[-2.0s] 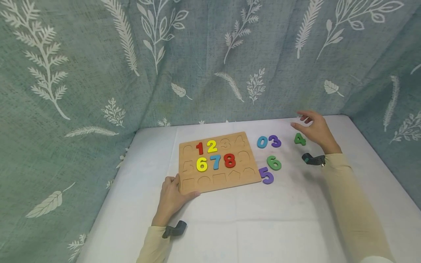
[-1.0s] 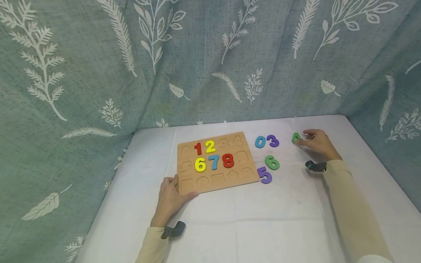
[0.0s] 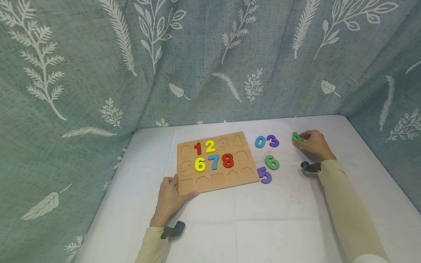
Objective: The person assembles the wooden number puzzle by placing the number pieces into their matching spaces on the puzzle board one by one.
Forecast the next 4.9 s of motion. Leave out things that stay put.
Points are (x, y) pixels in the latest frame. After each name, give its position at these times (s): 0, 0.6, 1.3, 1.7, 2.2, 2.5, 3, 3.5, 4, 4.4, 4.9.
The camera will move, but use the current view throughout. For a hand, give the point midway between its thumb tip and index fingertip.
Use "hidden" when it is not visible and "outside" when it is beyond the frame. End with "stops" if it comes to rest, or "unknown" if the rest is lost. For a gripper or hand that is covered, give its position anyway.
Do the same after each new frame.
green number 4 piece: (297, 137) (297, 137) (294, 132) (286, 131) (274, 126) (267, 125) (259, 126) (251, 130) (244, 135) (240, 138) (239, 140)
right hand: (289, 139) (289, 139) (285, 135) (277, 133) (265, 128) (260, 127) (251, 128) (242, 133) (235, 138) (232, 140) (230, 142)

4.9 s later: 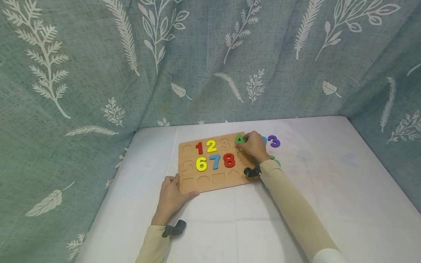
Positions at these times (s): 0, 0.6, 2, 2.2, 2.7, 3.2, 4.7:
right hand: (231, 142) (230, 142) (241, 129) (247, 128) (266, 131) (272, 143) (267, 160)

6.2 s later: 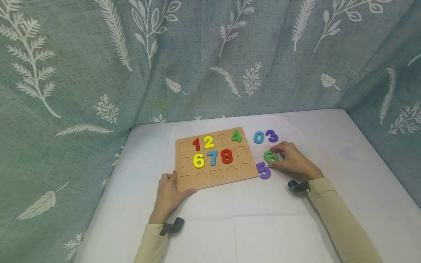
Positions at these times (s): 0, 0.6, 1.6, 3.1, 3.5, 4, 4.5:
purple number 5 piece: (264, 170) (264, 170) (264, 170) (255, 153) (243, 147) (226, 143) (209, 144)
right hand: (261, 158) (256, 168) (256, 172) (247, 155) (235, 148) (218, 145) (202, 146)

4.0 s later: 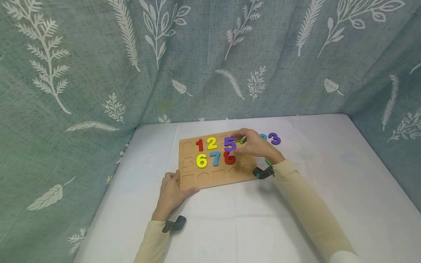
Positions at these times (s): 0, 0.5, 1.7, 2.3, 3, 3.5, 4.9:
purple number 5 piece: (230, 144) (213, 145) (190, 158) (188, 162) stops
right hand: (222, 146) (206, 146) (183, 159) (180, 163) (180, 164) (181, 164) (225, 132)

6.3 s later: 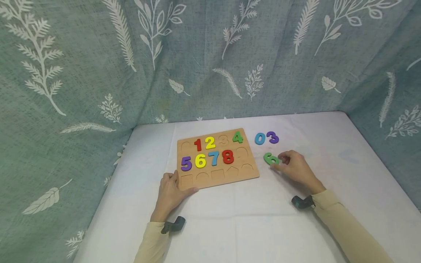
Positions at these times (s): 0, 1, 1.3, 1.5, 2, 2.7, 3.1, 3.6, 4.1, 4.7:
green number 9 piece: (271, 159) (267, 155) (261, 151) (257, 152) (248, 156) (244, 155) (245, 153) (243, 152) stops
right hand: (267, 162) (262, 157) (255, 154) (251, 154) (242, 157) (238, 159) (238, 157) (234, 153) stops

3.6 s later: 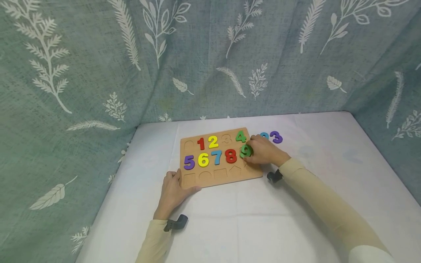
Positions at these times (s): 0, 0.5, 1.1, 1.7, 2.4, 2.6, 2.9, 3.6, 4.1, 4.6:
right hand: (237, 153) (237, 152) (236, 153) (224, 155) (223, 155) (226, 150) (244, 135) (270, 137) (268, 138) (264, 134)

